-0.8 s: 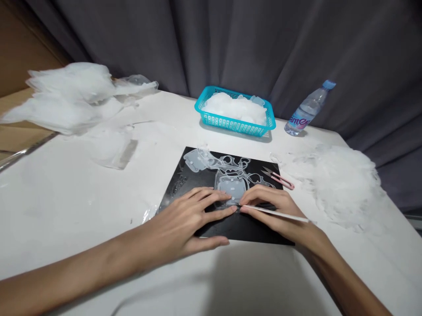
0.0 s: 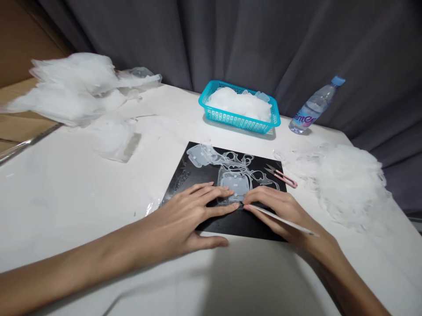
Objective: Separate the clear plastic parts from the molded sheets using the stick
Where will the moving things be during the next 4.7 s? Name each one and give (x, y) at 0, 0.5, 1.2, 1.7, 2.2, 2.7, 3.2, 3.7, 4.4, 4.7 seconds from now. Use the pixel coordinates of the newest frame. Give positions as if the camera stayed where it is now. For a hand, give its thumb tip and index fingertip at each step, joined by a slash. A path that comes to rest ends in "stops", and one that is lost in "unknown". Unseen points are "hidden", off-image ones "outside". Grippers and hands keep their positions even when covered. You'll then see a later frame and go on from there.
white stick tool: (280, 219) (273, 221) (268, 229) (259, 234) (355, 166) (273, 238) (289, 251) (275, 226) (290, 211) (350, 166)
tangled clear molded sheet: (228, 166) (227, 166) (227, 166) (227, 165) (218, 169) (223, 167) (223, 166) (219, 172) (220, 170) (223, 170)
clear square plastic part: (235, 184) (234, 184) (234, 182) (227, 180) (225, 189) (221, 200) (225, 193) (228, 213) (256, 184) hidden
left hand: (225, 244)/(240, 205) (226, 243)/(242, 206) (224, 230)/(235, 206) (234, 192)/(231, 205) (215, 186)/(204, 196) (231, 189)/(234, 180) (228, 199)/(226, 184) (232, 201)/(235, 212) (225, 201)/(231, 178) (222, 191)/(221, 164)
right hand: (249, 208)/(244, 209) (247, 208)/(241, 209) (239, 207)/(234, 203) (235, 200)/(229, 193) (326, 144)/(317, 151) (234, 213)/(221, 202) (263, 194)/(244, 177) (239, 194)/(239, 200) (270, 177)/(267, 176) (352, 150)/(356, 153)

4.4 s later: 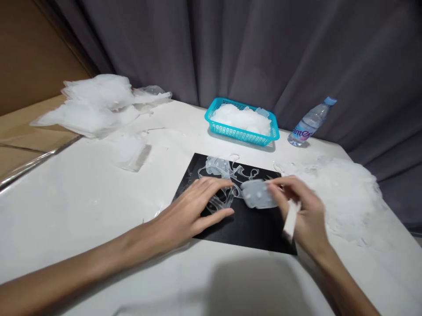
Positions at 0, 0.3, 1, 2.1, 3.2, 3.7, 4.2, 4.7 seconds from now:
white stick tool: (291, 220) (349, 178) (270, 190) (330, 179) (187, 205) (244, 219) (266, 215) (273, 215)
tangled clear molded sheet: (226, 180) (228, 180) (250, 181) hidden hidden hidden hidden hidden
clear molded sheet with square panels: (129, 153) (129, 153) (129, 153) (137, 140) (177, 175) (208, 195) (220, 191) (218, 195)
left hand: (230, 209)/(235, 187) (227, 200)/(226, 174) (215, 193)/(219, 171) (146, 134)/(143, 127) (163, 141)/(171, 157) (199, 194)/(197, 201) (196, 176)/(195, 165) (188, 168)/(195, 169)
right hand: (271, 187)/(269, 186) (349, 163)/(353, 166) (266, 170)/(256, 171) (322, 170)/(322, 159) (183, 189)/(185, 157) (236, 193)/(216, 174) (257, 195)/(242, 188) (249, 198)/(245, 201)

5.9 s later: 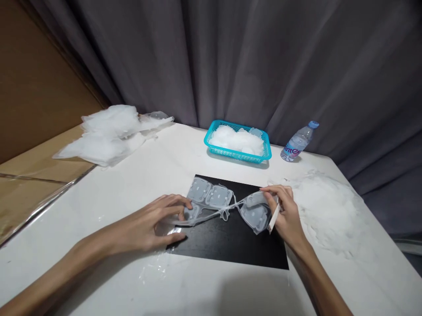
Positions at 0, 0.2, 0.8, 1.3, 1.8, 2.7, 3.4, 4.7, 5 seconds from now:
white stick tool: (274, 217) (274, 223) (263, 211) (282, 217) (278, 215) (266, 220) (255, 245) (251, 295) (251, 290)
clear molded sheet with square panels: (226, 206) (224, 210) (228, 185) (224, 219) (223, 217) (239, 235) (217, 215) (217, 225) (214, 230)
left hand: (182, 233)/(182, 227) (209, 205)/(214, 194) (216, 181)/(219, 179) (231, 214)/(228, 191) (216, 187)/(207, 192) (252, 245)/(239, 215) (214, 175)/(208, 184) (221, 201)/(224, 188) (217, 197)/(223, 185)
right hand: (266, 194)/(261, 192) (262, 202)/(257, 202) (266, 187)/(258, 179) (275, 194)/(267, 193) (276, 192)/(270, 191) (261, 207)/(259, 202) (234, 220)/(230, 208) (235, 314)/(239, 276) (234, 281)/(242, 264)

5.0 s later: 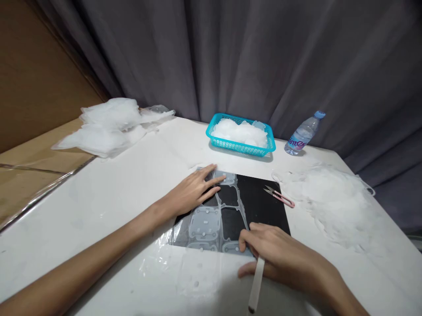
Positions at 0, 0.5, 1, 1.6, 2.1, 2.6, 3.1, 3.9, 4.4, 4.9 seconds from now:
white stick tool: (256, 283) (279, 196) (263, 185) (259, 190) (254, 197) (258, 197) (255, 202) (251, 204) (248, 207) (273, 177)
clear molded sheet with square panels: (216, 221) (221, 215) (222, 214) (221, 214) (222, 215) (222, 214) (222, 215) (221, 214) (221, 215) (221, 210)
clear square plastic part: (226, 179) (226, 179) (226, 179) (228, 178) (227, 179) (227, 178) (227, 179) (225, 178) (224, 181) (230, 169)
left hand: (219, 188)/(225, 177) (226, 207)/(238, 195) (225, 209)/(232, 198) (224, 206)/(232, 197) (221, 205)/(230, 199) (222, 205)/(231, 198) (223, 206)/(229, 200) (229, 194)/(225, 207) (227, 192)/(226, 199) (221, 175)/(213, 193)
right hand: (237, 274)/(245, 257) (254, 185)/(252, 194) (238, 187)/(238, 188) (236, 192)/(235, 195) (236, 195)/(231, 196) (238, 195)/(235, 196) (236, 198)/(231, 197) (235, 192)/(230, 188) (234, 188)/(231, 189) (244, 172)/(241, 174)

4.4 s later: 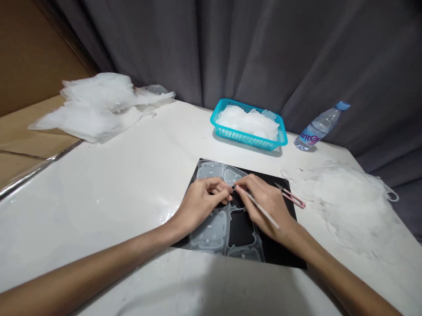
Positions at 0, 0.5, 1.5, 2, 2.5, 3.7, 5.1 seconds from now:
white stick tool: (257, 206) (289, 175) (266, 190) (267, 190) (268, 191) (241, 186) (265, 187)
clear square plastic part: (234, 177) (242, 165) (231, 182) (230, 177) (230, 177) (238, 210) (236, 203)
left hand: (234, 188)/(232, 196) (228, 169)/(218, 189) (230, 174)/(234, 172) (233, 182)/(231, 174) (234, 183)/(229, 179) (236, 209)/(232, 219) (237, 209)/(246, 202)
right hand: (241, 184)/(237, 185) (255, 167)/(251, 170) (242, 187)/(244, 190) (244, 185)/(247, 187) (243, 184)/(243, 189) (240, 179)/(243, 183) (242, 199)/(245, 200)

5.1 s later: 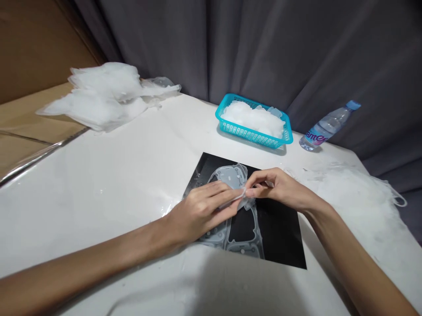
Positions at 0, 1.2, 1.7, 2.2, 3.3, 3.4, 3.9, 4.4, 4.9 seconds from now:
white stick tool: (268, 183) (277, 166) (263, 224) (282, 214) (244, 247) (247, 251) (246, 282) (261, 247) (258, 211)
clear molded sheet with square panels: (232, 212) (237, 206) (235, 213) (236, 212) (235, 208) (235, 211) (241, 212) (234, 216) (235, 216)
clear square plastic part: (237, 197) (236, 189) (236, 189) (232, 180) stops
left hand: (238, 203)/(248, 197) (238, 174)/(232, 183) (234, 173)/(239, 178) (219, 156)/(237, 167) (204, 143)/(241, 163) (202, 142)/(240, 162) (201, 140)/(239, 161) (201, 139)/(239, 160) (211, 148)/(237, 165)
right hand: (244, 194)/(247, 195) (269, 156)/(267, 158) (250, 210)/(253, 209) (267, 197)/(264, 206) (235, 243)/(235, 221) (236, 242)/(236, 225) (250, 252)/(238, 266) (248, 228)/(247, 232) (253, 203)/(253, 199)

